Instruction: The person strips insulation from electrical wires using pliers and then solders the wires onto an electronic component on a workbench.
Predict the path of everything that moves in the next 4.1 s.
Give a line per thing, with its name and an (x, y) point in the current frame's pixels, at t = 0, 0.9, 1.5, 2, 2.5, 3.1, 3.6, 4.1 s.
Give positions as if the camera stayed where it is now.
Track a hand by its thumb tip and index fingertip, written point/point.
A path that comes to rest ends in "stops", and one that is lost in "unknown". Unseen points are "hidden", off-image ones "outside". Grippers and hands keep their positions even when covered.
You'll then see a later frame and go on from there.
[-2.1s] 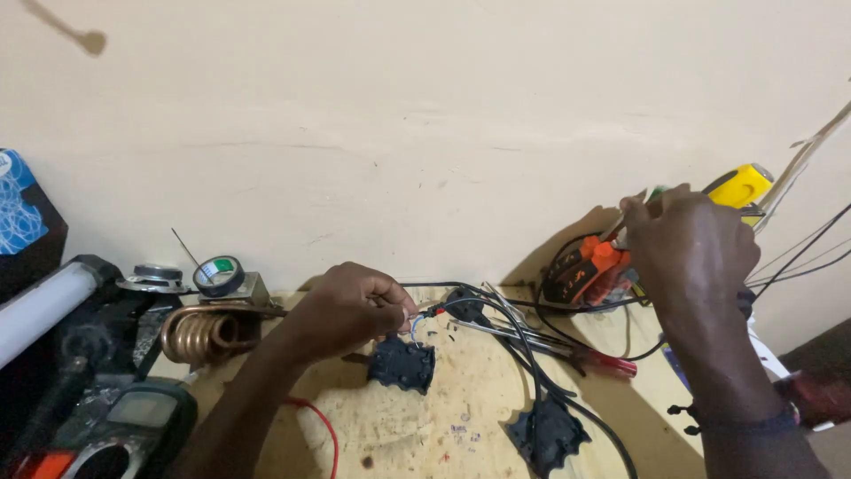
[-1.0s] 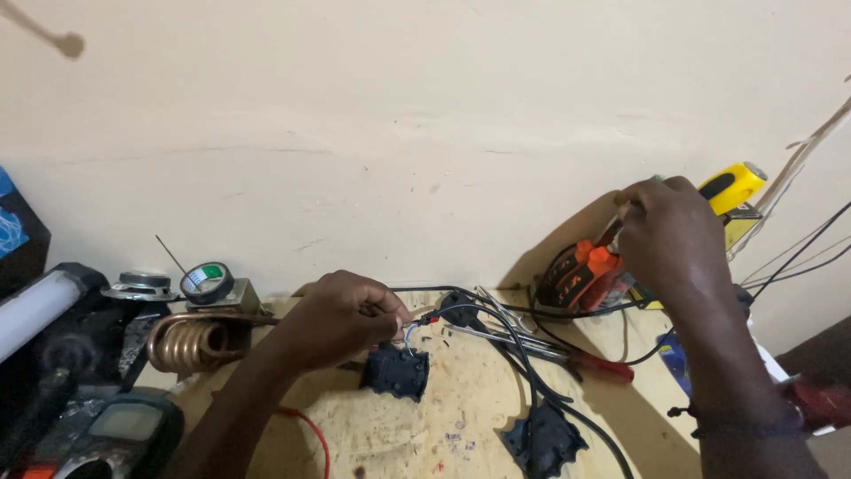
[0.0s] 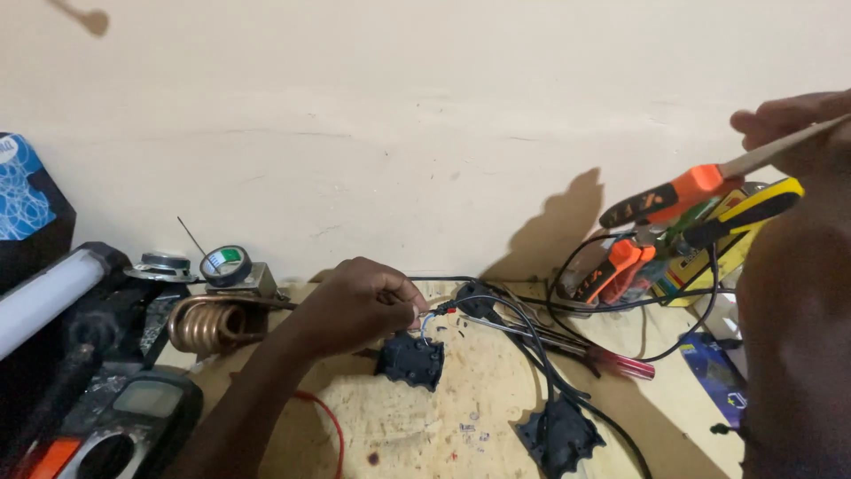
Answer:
orange-handled needle-nose pliers: (705, 182) (525, 355) (467, 396) (452, 377) (496, 341) (479, 357) (478, 355) (472, 354)
black power cord with stripped wires: (524, 323) (473, 301) (519, 322) (521, 321) (456, 301) (498, 304) stops
right hand: (836, 127)/(769, 116) (533, 258)/(522, 254) (402, 421)/(432, 364) (422, 384)/(432, 372) (472, 377)/(499, 351) (497, 378)/(492, 377) (485, 372)/(499, 378) (486, 374)/(498, 379)

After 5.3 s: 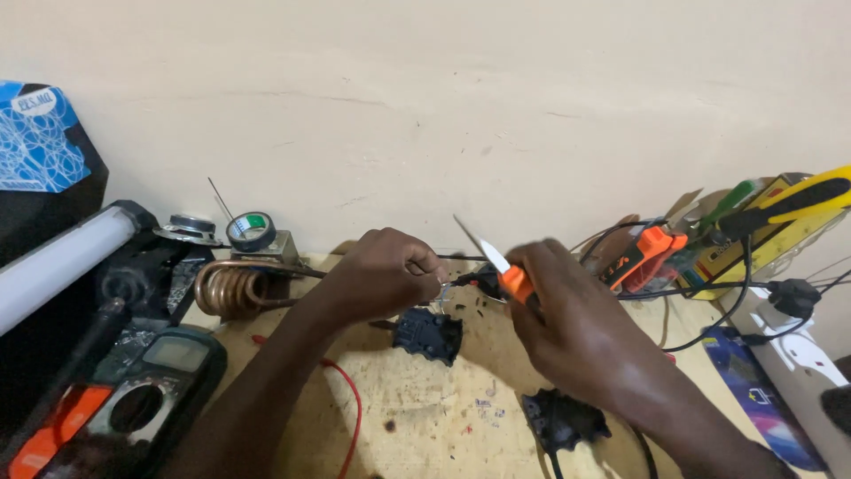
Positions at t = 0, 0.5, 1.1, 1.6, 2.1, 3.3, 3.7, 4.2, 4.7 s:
orange-handled needle-nose pliers: (512, 278) (494, 255) (504, 285) (435, 425) (442, 425) stops
black power cord with stripped wires: (476, 278) (561, 371) (555, 375) (527, 317) (452, 295) (465, 273) (462, 267) (485, 285) (483, 288)
left hand: (440, 282)/(442, 298) (440, 282)/(442, 293) (432, 276)/(440, 279) (426, 277)/(434, 285) (438, 269)/(431, 277) (433, 263)/(430, 270) (433, 267)/(431, 273) (432, 266)/(430, 272) (441, 273)/(430, 279)
right hand: (511, 301)/(505, 278) (481, 287)/(492, 248) (498, 321)/(502, 289) (432, 451)/(436, 416) (462, 295)/(463, 294) (481, 269)/(469, 270) (489, 272)/(457, 260) (458, 277)/(443, 260) (456, 278)/(441, 271)

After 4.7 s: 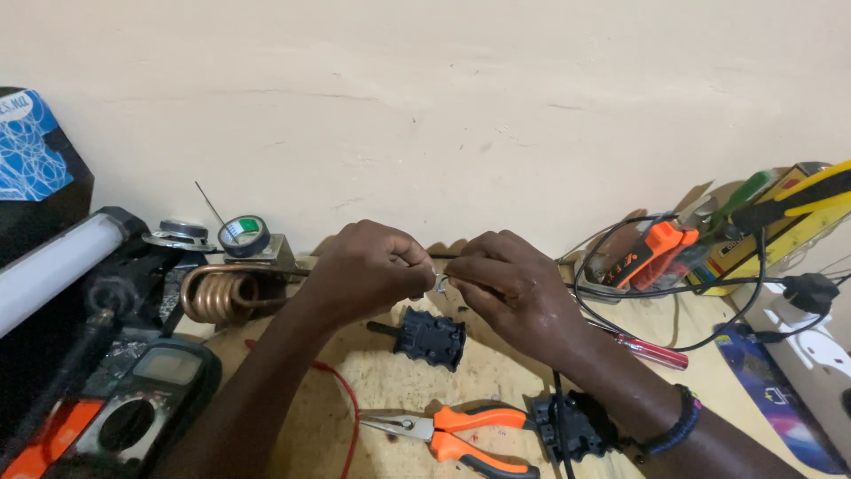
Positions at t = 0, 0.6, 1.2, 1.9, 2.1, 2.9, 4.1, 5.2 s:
black power cord with stripped wires: (487, 289) (487, 290) (497, 273) (493, 284) (493, 287) (496, 287) (491, 293) (490, 286)
left hand: (442, 273)/(431, 279) (444, 277)/(427, 280) (442, 266)/(430, 276) (453, 276)/(430, 290) (450, 279)/(423, 294) (427, 264)/(425, 281) (444, 277)/(439, 279) (457, 286)/(437, 280)
right hand: (457, 278)/(442, 271) (451, 279)/(441, 270) (469, 263)/(463, 254) (459, 275)/(449, 264) (457, 277)/(450, 268) (461, 280)/(458, 273) stops

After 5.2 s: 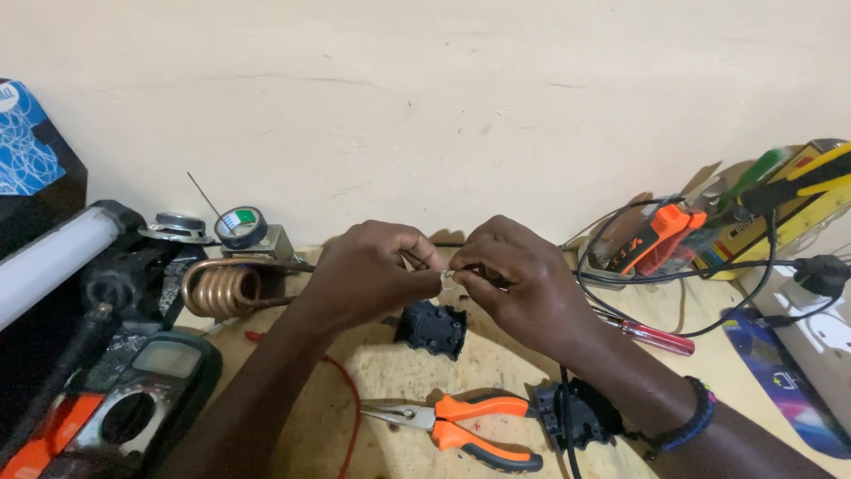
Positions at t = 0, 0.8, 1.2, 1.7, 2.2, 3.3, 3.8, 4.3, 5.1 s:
orange-handled needle-nose pliers: (445, 422) (445, 422) (445, 422) (443, 420) (460, 421) (501, 320) (492, 307) (487, 300) (481, 301)
black power cord with stripped wires: (489, 275) (489, 275) (487, 269) (515, 270) (515, 274) (509, 266) (502, 263) stops
left hand: (456, 276)/(436, 270) (450, 263)/(442, 266) (437, 258)/(443, 257) (429, 263)/(444, 275) (428, 269)/(434, 284) (428, 263)/(421, 251) (431, 265)/(417, 253) stops
right hand: (462, 273)/(451, 262) (463, 276)/(454, 263) (455, 274)/(450, 250) (487, 478)/(466, 395) (490, 449)/(484, 407) (503, 337)/(509, 350) (505, 322)/(507, 343) (490, 315)/(507, 340) (486, 313)/(499, 325)

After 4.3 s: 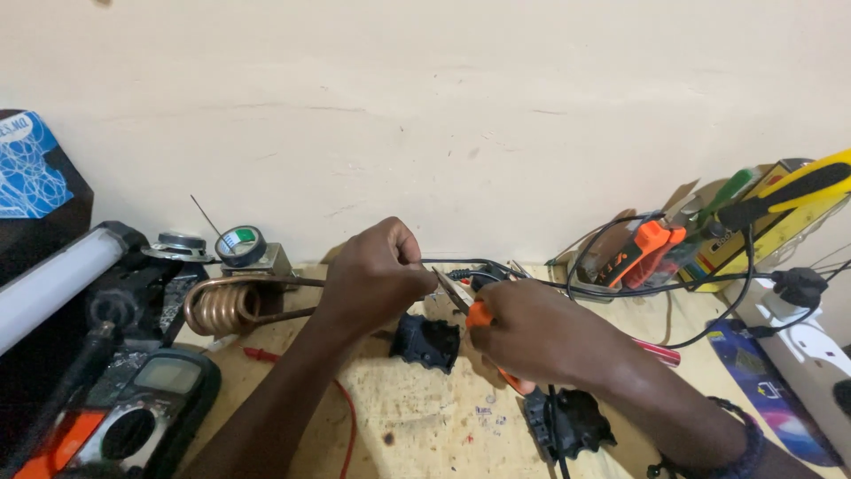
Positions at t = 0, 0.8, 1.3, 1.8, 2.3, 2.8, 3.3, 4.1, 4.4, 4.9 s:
orange-handled needle-nose pliers: (477, 314) (473, 315) (476, 315) (475, 314) (476, 314) (472, 315) (467, 317) (481, 322) (494, 353) (424, 432)
black power cord with stripped wires: (484, 277) (486, 278) (487, 277) (486, 275) (486, 276) (485, 276) (494, 279) (491, 277) (503, 286) (515, 301)
left hand: (425, 281)/(411, 272) (424, 281)/(411, 275) (424, 278)/(411, 270) (419, 277)/(416, 270) (422, 279)/(415, 270) (419, 278)/(416, 270) (426, 276)/(411, 272) (419, 268)/(423, 263) (425, 259)/(427, 264) (414, 266)/(427, 270)
right hand: (481, 328)/(498, 353) (478, 326)/(491, 338) (485, 330)/(495, 349) (476, 341)/(482, 352) (471, 333)/(484, 328) (467, 342)/(471, 330) (454, 328)/(478, 333) (478, 334)/(498, 346) (486, 373)/(509, 368) (418, 463)/(417, 423)

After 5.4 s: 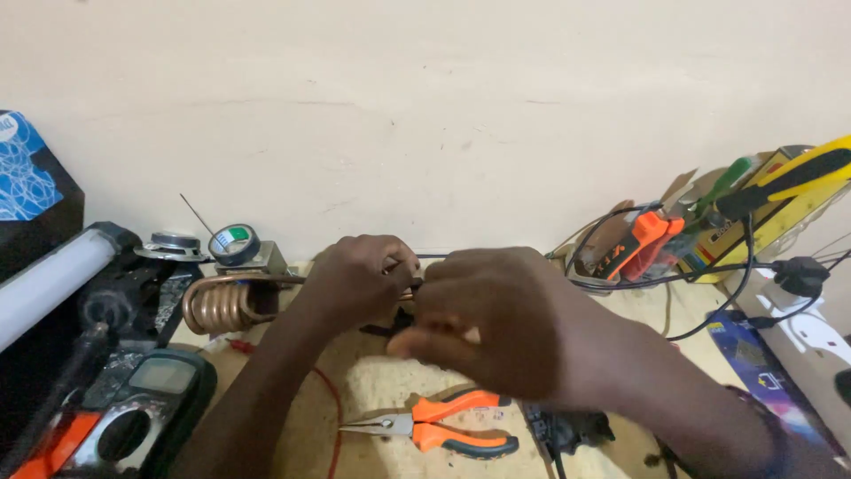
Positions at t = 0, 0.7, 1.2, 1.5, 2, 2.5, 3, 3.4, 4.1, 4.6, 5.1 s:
black power cord with stripped wires: (556, 459) (476, 265) (477, 264) (477, 263) (477, 259) (536, 335) (533, 337) (481, 261) (508, 260) (454, 244) (453, 249)
left hand: (408, 264)/(411, 270) (425, 287)/(433, 259) (422, 279)/(438, 253) (424, 273)/(439, 254) (420, 270)/(430, 257) (423, 267)/(431, 257) (422, 264)/(428, 257) (425, 272)/(429, 244) (409, 271)/(423, 243) (415, 265)/(418, 234) (424, 271)/(422, 237)
right hand: (400, 343)/(433, 346) (445, 272)/(441, 260) (454, 270)/(444, 263) (453, 271)/(440, 260) (448, 271)/(440, 254) (447, 260)/(437, 255) (451, 256)/(436, 249) (463, 259)/(455, 252) (429, 278)/(419, 277) (458, 269)/(444, 279) (449, 274)/(450, 269)

